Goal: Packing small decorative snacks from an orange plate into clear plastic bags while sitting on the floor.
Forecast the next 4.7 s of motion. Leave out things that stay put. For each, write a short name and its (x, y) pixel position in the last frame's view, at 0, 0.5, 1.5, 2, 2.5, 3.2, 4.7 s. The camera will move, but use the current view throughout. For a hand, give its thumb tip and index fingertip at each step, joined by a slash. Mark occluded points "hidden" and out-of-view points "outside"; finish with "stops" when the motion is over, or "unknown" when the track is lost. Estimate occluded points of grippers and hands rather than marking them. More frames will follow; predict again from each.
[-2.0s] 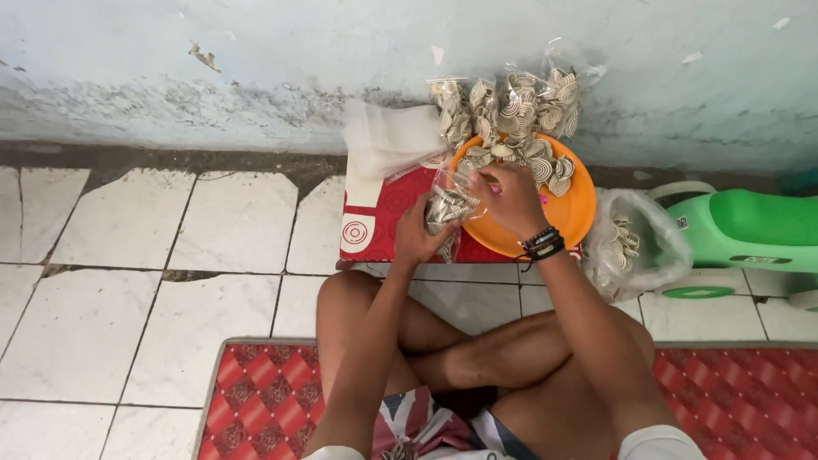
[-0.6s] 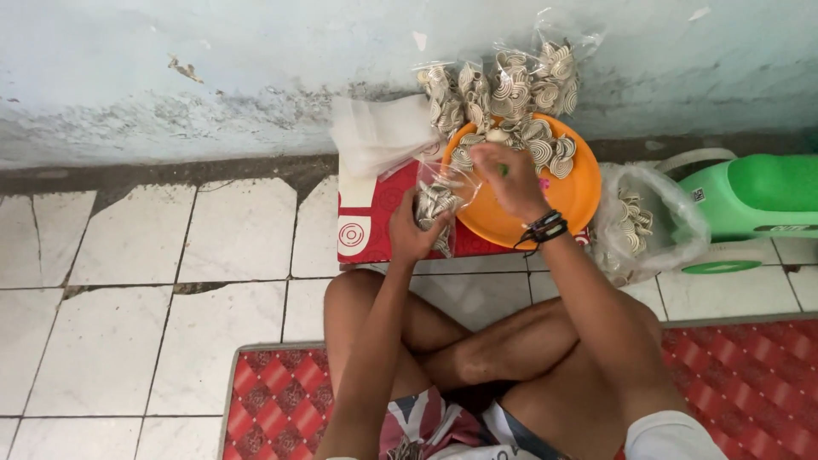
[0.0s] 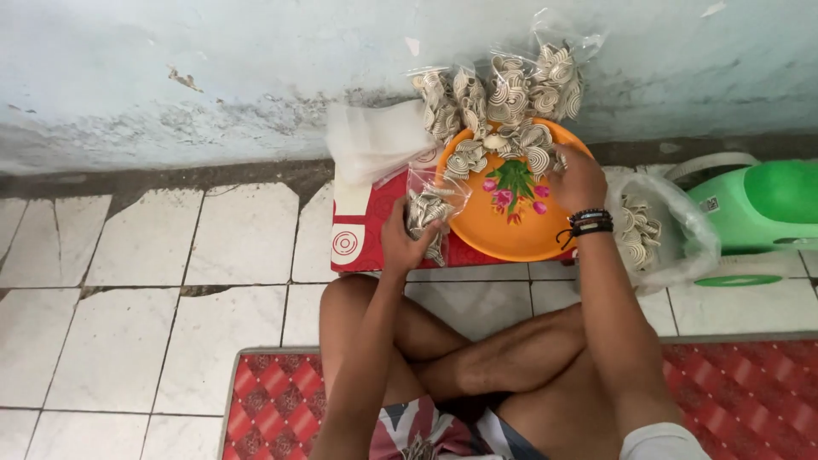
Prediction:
clear plastic bag of spiral snacks: (431, 208) (431, 207) (447, 217) stops
spiral snack chip: (557, 161) (563, 167) (453, 200) (445, 205) (442, 204) (440, 204) hidden
spiral snack chip: hidden hidden (559, 175) (559, 175) (551, 174) (544, 160) (447, 199)
left hand: (445, 224)/(415, 197) (444, 223)/(417, 198) (455, 240)/(430, 201) stops
right hand: (545, 174)/(555, 148) (553, 170)/(549, 159) (471, 190)/(460, 185) (556, 156)/(557, 147) (539, 188)/(544, 169) (539, 160)/(546, 149) (468, 194)/(464, 172)

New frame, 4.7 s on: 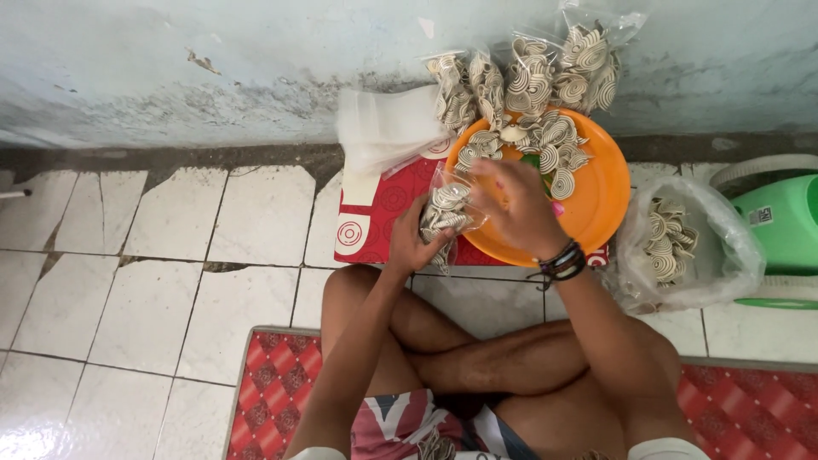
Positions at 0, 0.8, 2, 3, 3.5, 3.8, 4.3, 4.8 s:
small spiral snack chip: hidden hidden hidden (581, 171) (590, 172) (591, 175) (574, 184) (572, 187)
right hand: (471, 193)/(470, 168) (573, 173)/(566, 152) (568, 177)/(571, 169) (571, 179)/(573, 166) (580, 180)/(578, 165) (590, 181)/(583, 168) (573, 197)/(572, 176) (573, 199)/(566, 183)

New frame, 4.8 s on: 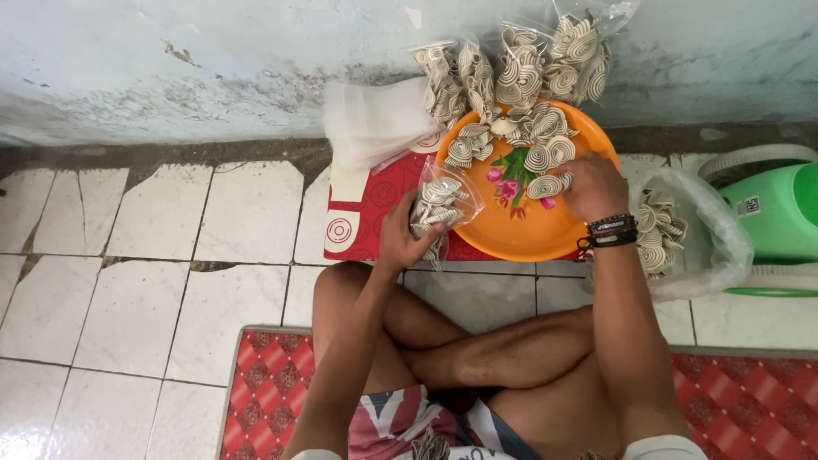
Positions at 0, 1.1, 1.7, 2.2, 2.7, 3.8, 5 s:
small spiral snack chip: (565, 180) (566, 175) (564, 179) (570, 178) (554, 153) (454, 191) hidden
right hand: (567, 192)/(559, 176) (562, 186)/(567, 168) (563, 189)/(561, 171) (570, 186)/(566, 170) (546, 165)/(559, 141) (479, 186)/(465, 175) (465, 183)/(464, 171)

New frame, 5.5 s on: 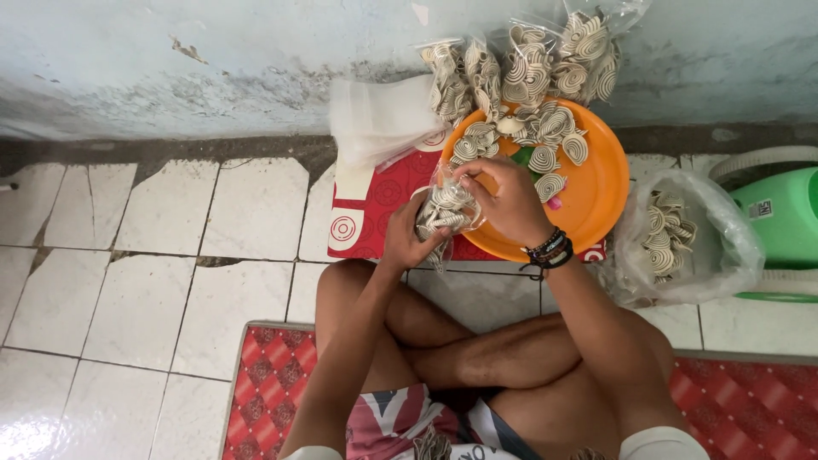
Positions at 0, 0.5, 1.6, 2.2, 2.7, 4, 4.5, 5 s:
right hand: (462, 182)/(455, 174) (473, 166)/(465, 159) (469, 175)/(452, 172) (466, 179)/(452, 181) (466, 183)/(451, 183) (461, 185)/(453, 191) (464, 191)/(452, 161) (445, 217)/(446, 173)

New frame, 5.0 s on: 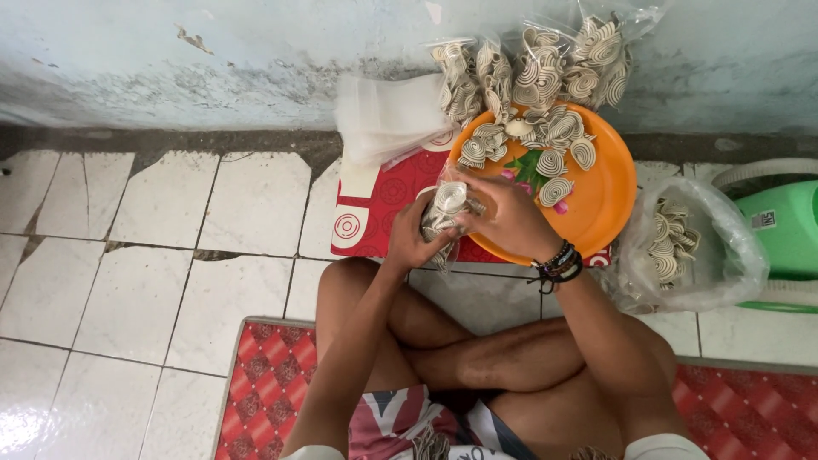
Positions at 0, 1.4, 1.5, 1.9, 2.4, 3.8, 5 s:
left hand: (461, 234)/(443, 192) (460, 235)/(441, 193) (459, 233)/(439, 194) (457, 228)/(436, 191) (460, 231)/(440, 191) (459, 207)/(432, 173) (485, 204)/(467, 180)
right hand: (452, 217)/(454, 173) (457, 208)/(452, 200) (457, 209)/(453, 195) (467, 202)/(461, 198) (454, 215)/(452, 181) (478, 191)/(471, 170) (495, 205)/(479, 189)

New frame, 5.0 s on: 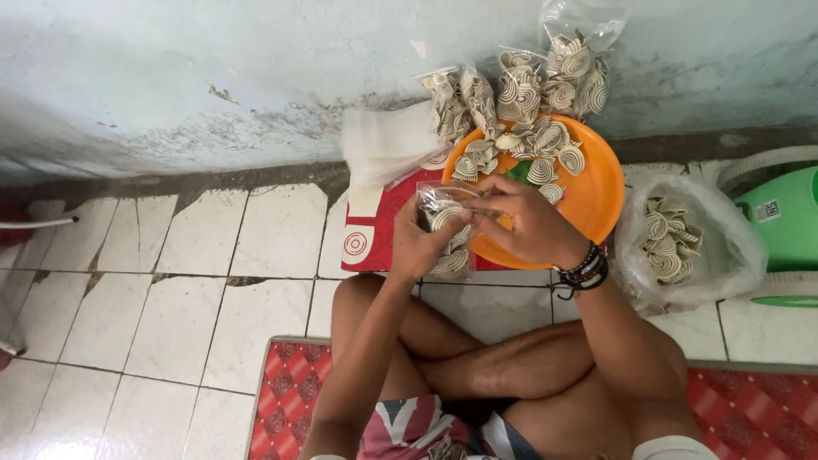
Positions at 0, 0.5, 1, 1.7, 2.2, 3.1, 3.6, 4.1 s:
clear plastic bag of spiral snacks: (446, 230) (451, 228) (450, 232) (451, 234) (460, 234) (462, 243) stops
left hand: (471, 220)/(454, 200) (469, 215)/(451, 195) (470, 213)/(452, 197) (479, 220)/(467, 206) (489, 218)/(479, 206) (483, 220)/(475, 220) (465, 216)/(464, 213) (475, 225)/(468, 222)
right hand: (476, 220)/(463, 207) (493, 205)/(485, 176) (494, 213)/(486, 193) (493, 217)/(487, 204) (493, 217)/(490, 196) (480, 229)/(491, 212) (487, 221)/(497, 199) (478, 228)/(488, 212)

